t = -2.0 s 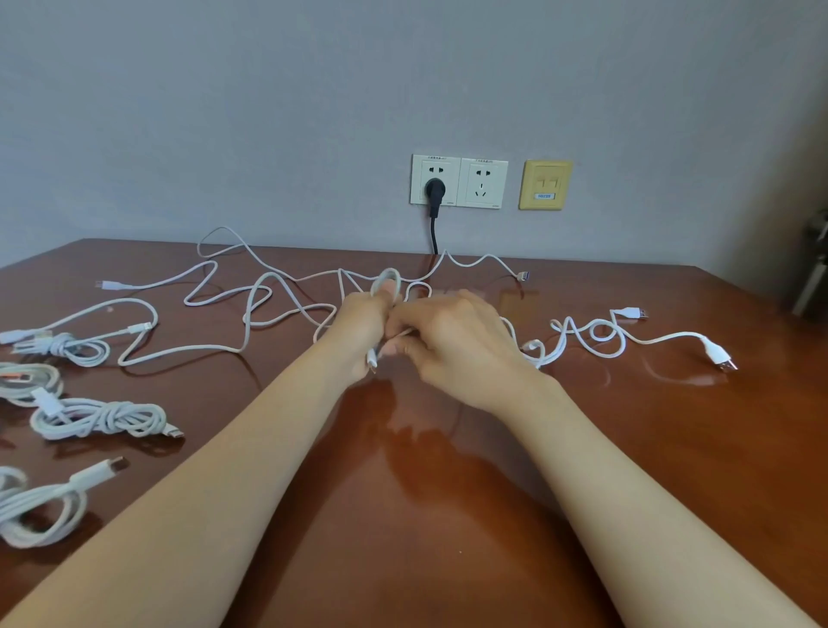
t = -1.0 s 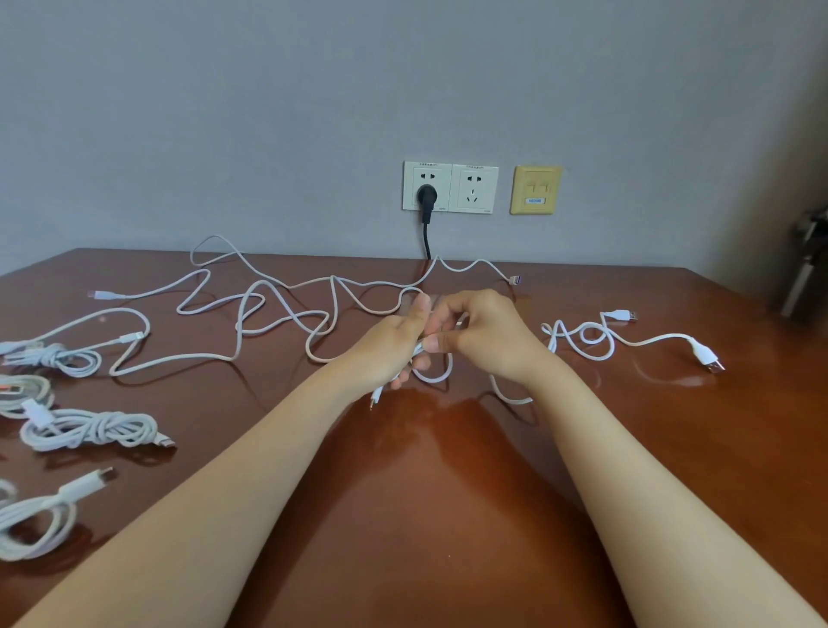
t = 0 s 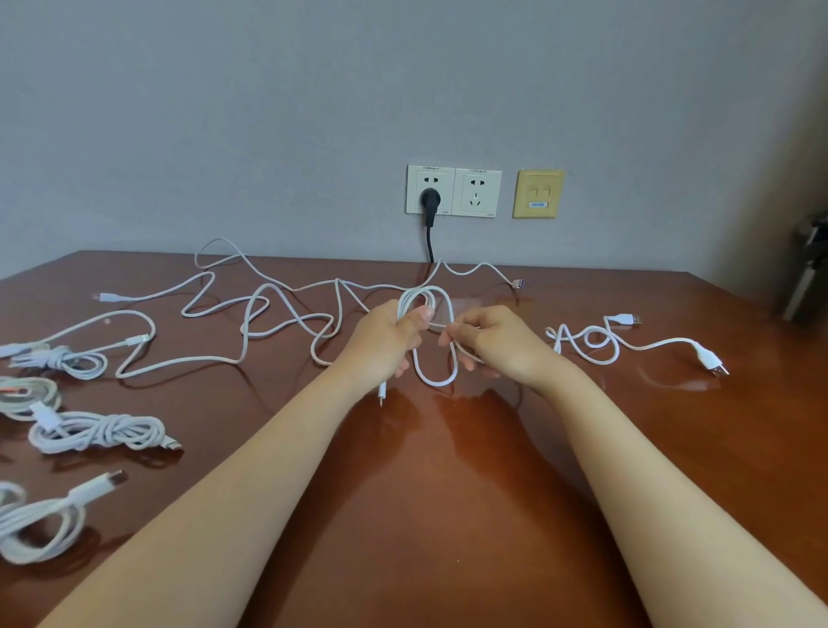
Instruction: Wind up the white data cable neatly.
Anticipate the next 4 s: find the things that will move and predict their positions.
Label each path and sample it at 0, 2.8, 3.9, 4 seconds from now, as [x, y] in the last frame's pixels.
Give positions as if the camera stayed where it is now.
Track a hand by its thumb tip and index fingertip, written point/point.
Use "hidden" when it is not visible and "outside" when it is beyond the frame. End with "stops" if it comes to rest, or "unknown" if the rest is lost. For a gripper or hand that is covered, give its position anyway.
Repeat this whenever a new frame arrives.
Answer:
white data cable: [419, 308] [456, 344] [480, 337] [461, 321]
left hand: [427, 300]/[425, 325] [457, 379]/[470, 373] [486, 327]/[483, 371] [466, 308]/[466, 349]
right hand: [453, 325]/[443, 349] [457, 281]/[480, 316] [467, 301]/[466, 315] [445, 317]/[448, 338]

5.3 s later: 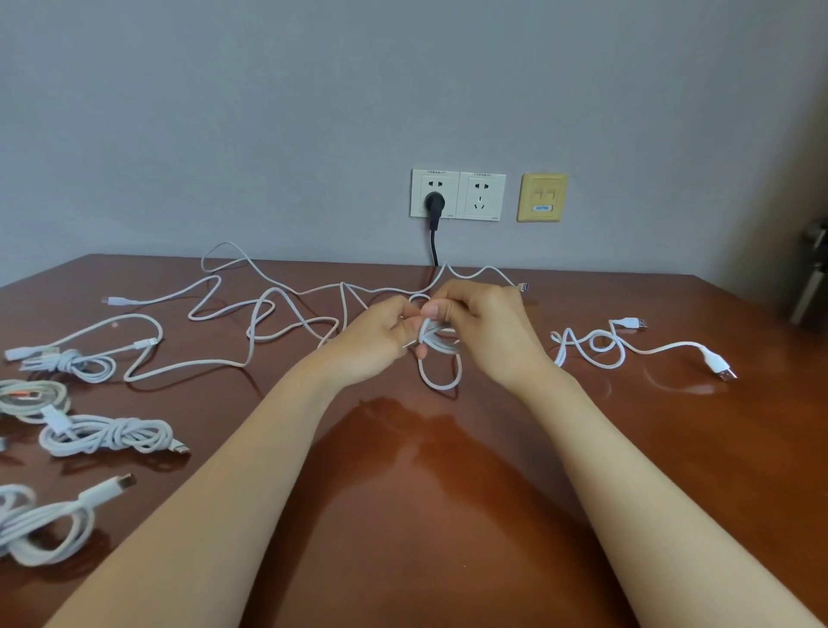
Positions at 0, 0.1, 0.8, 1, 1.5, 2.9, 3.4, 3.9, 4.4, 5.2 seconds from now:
white data cable: [435, 333] [437, 332] [468, 347] [451, 327] [431, 301] [403, 289] [433, 284] [449, 298] [452, 302] [447, 305]
left hand: [427, 314]/[423, 330] [425, 314]/[428, 329] [464, 339]/[452, 350] [443, 315]/[440, 330] [408, 284]/[414, 307] [390, 264]/[404, 290] [426, 280]/[429, 304] [448, 299]/[461, 281] [452, 300]/[465, 273] [453, 292]/[459, 258]
right hand: [426, 301]/[424, 320] [430, 300]/[427, 315] [444, 321]/[452, 335] [451, 315]/[441, 312] [439, 309]/[443, 320] [456, 269]/[447, 287] [428, 286]/[461, 308] [443, 292]/[452, 315] [449, 309]/[454, 305] [462, 304]/[454, 285]

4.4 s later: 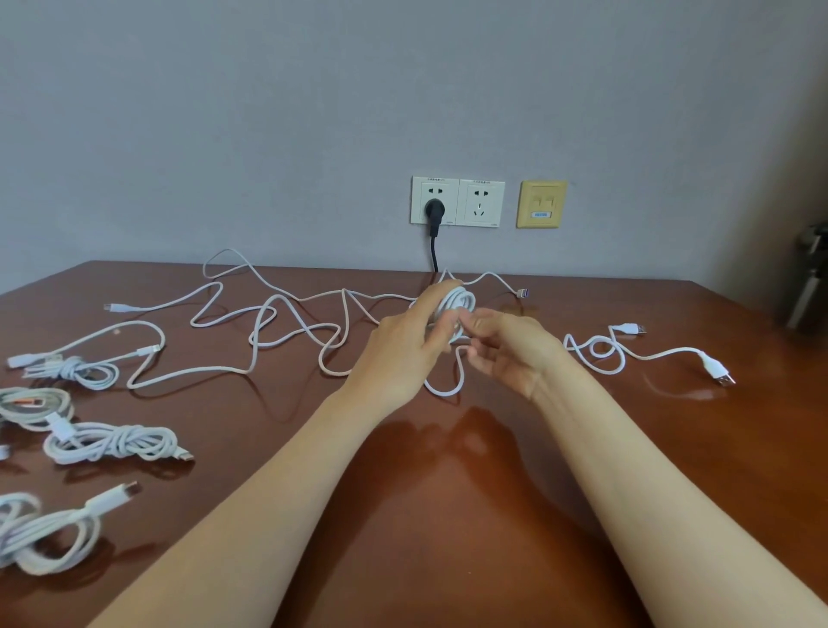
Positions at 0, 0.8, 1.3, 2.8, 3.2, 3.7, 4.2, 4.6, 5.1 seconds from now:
white data cable: [454, 309] [450, 312] [415, 309] [297, 361] [155, 388] [149, 399] [164, 396] stops
long white data cable: [295, 313] [295, 313] [295, 313] [295, 313] [295, 313] [287, 303] [352, 306] [376, 303] [457, 277]
left hand: [454, 307]/[467, 280] [455, 299]/[461, 266] [408, 301]/[403, 272] [295, 379]/[315, 342] [156, 399]/[186, 370] [93, 368]/[160, 380] [110, 343]/[177, 356] [229, 324]/[273, 323] [391, 332]/[397, 304]
right hand: [451, 316]/[456, 311] [463, 310]/[456, 292] [428, 320]/[427, 302] [304, 380]/[315, 358] [214, 389]/[196, 366] [258, 365]/[244, 355] [338, 349]/[328, 343] [397, 343]/[393, 334] [470, 302]/[475, 311]

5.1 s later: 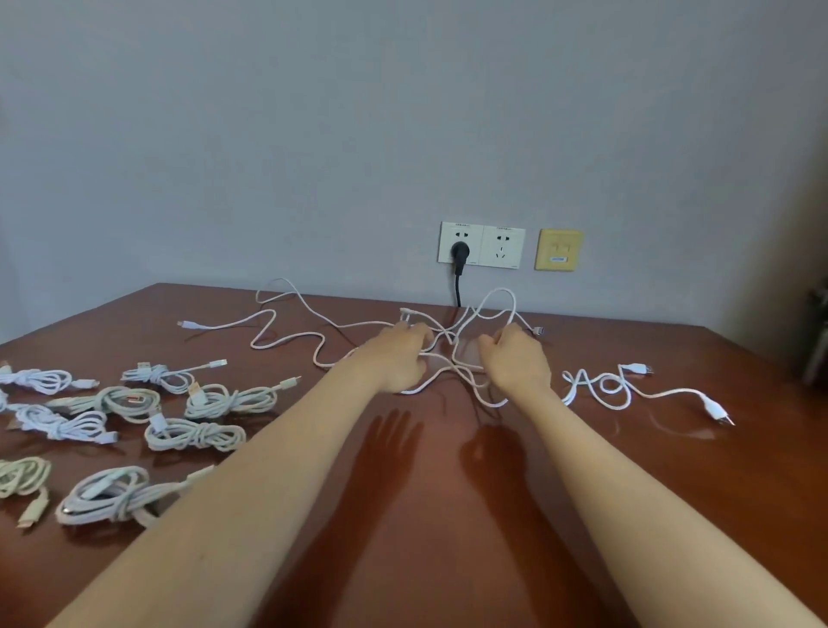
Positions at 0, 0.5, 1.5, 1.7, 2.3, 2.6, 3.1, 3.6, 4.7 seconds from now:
long white data cable: [479, 315] [532, 326] [437, 374] [430, 379] [450, 378] [474, 375] [489, 393] [484, 374] [459, 334]
left hand: [420, 359]/[426, 335] [503, 364]/[504, 378] [425, 326]/[430, 331] [413, 330]/[418, 335] [419, 323]/[442, 348] [472, 331]/[496, 381] [508, 372]/[514, 391] [493, 379]/[496, 396] [465, 346]/[475, 356]
right hand: [489, 337]/[494, 345] [537, 329]/[527, 335] [470, 392]/[448, 380] [462, 398]/[438, 389] [451, 365]/[453, 374] [467, 363]/[488, 352] [497, 336]/[505, 346] [490, 340]/[488, 348] [487, 350]/[474, 358]

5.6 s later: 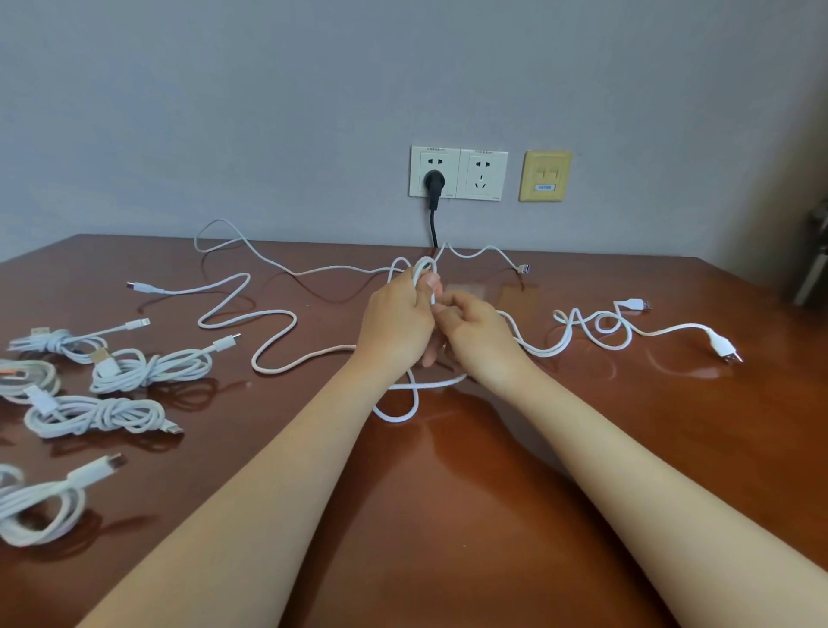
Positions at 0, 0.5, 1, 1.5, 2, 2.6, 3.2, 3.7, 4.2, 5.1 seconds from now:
long white data cable: [424, 274] [396, 325] [398, 328] [424, 325] [436, 350] [437, 313] [408, 268] [425, 269] [427, 275] [385, 306]
left hand: [424, 267]/[432, 298] [387, 262]/[399, 266] [358, 244]/[374, 262] [425, 234]/[442, 306] [491, 348]/[473, 356] [456, 311]/[453, 338] [403, 256]/[414, 272] [433, 257]/[451, 285] [446, 270]/[445, 288] [364, 258]/[378, 260]
right hand: [431, 304]/[421, 316] [414, 312]/[437, 304] [421, 326]/[424, 337] [441, 310]/[434, 304] [424, 315]/[439, 309] [456, 310]/[455, 284] [462, 275]/[460, 306] [452, 292]/[439, 319] [440, 310]/[445, 342] [416, 309]/[415, 330]

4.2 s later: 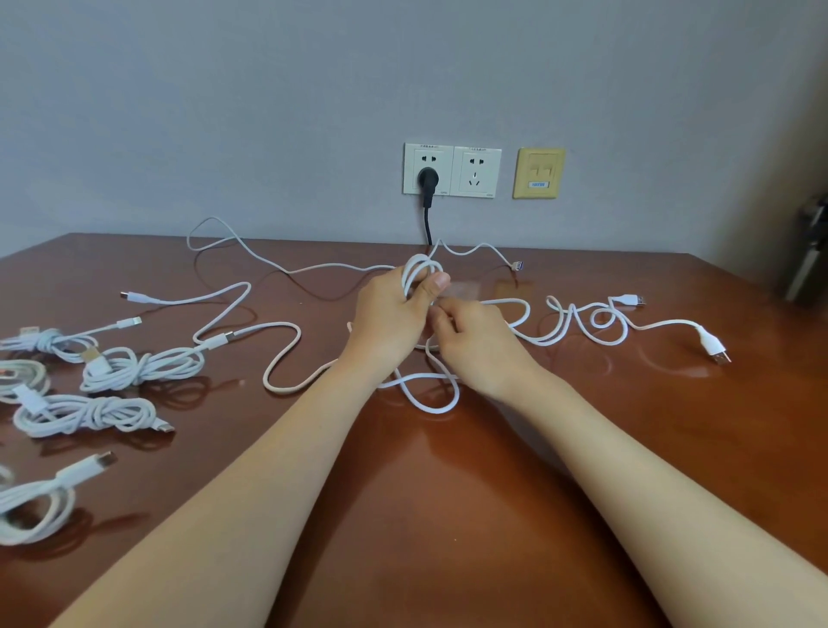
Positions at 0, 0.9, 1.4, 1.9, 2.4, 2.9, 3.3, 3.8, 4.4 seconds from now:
long white data cable: [419, 272] [377, 303] [375, 294] [361, 320] [408, 326] [426, 333] [431, 286] [410, 270] [411, 301]
left hand: [438, 266]/[437, 284] [356, 255]/[370, 257] [355, 249]/[359, 250] [319, 234]/[335, 251] [410, 229]/[438, 307] [476, 321]/[469, 335] [450, 269]/[451, 304] [403, 249]/[420, 271] [404, 260]/[416, 296]
right hand: [432, 306]/[438, 339] [409, 305]/[407, 327] [408, 281]/[445, 301] [401, 317]/[431, 332] [419, 290]/[431, 292] [433, 281]/[464, 279] [458, 258]/[471, 273] [428, 300]/[436, 343] [414, 322]/[434, 359]

